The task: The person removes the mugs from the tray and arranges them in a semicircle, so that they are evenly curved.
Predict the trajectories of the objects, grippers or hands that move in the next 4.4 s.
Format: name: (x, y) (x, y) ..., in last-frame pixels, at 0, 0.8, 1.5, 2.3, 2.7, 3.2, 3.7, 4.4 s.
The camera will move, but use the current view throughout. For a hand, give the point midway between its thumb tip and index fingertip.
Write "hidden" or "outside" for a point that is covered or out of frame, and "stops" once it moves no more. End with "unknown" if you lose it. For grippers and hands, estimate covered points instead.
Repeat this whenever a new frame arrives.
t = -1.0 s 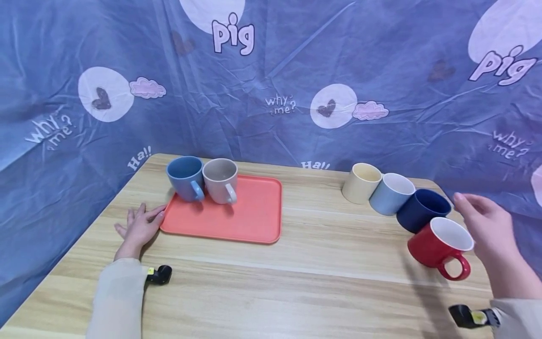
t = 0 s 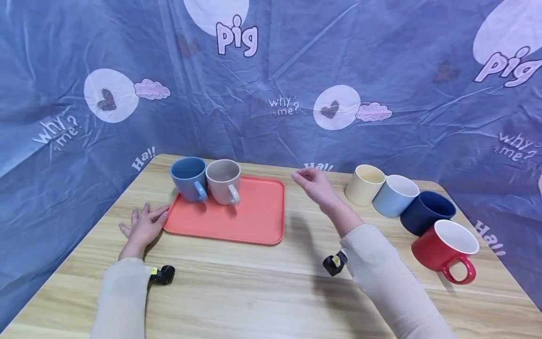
gray mug: (224, 182) (224, 182) (224, 183) (234, 199) (247, 195) (282, 194) (329, 207) (371, 228)
right hand: (299, 175) (239, 190) (235, 197) (249, 209) (267, 211) (306, 215) (356, 230) (402, 256)

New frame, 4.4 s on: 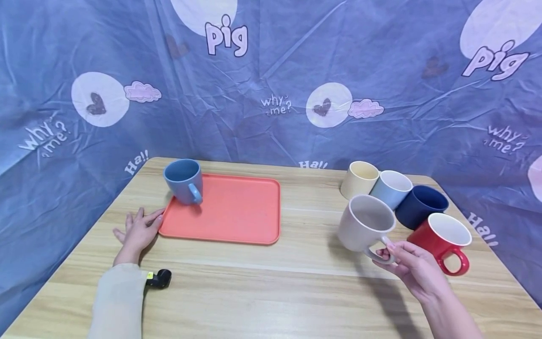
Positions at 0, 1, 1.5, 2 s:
gray mug: (366, 224) (403, 247) hidden hidden
right hand: (397, 250) (442, 281) unknown

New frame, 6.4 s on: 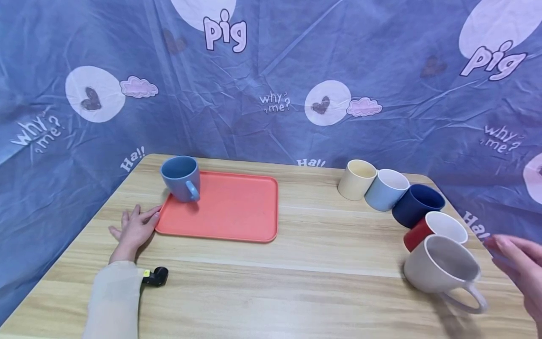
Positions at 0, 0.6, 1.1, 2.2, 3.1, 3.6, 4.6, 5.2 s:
teal blue mug: (181, 178) (181, 178) (181, 178) (180, 178) (189, 188) (202, 197) (251, 198) (282, 206)

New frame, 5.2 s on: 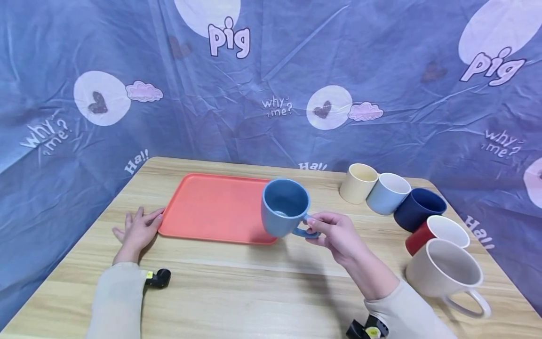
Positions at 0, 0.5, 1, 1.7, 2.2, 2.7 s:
teal blue mug: (285, 207) (314, 220) (337, 234) (360, 245) (373, 254) (383, 262)
right hand: (311, 223) (341, 238) (365, 254) (391, 269) (404, 279) (415, 288)

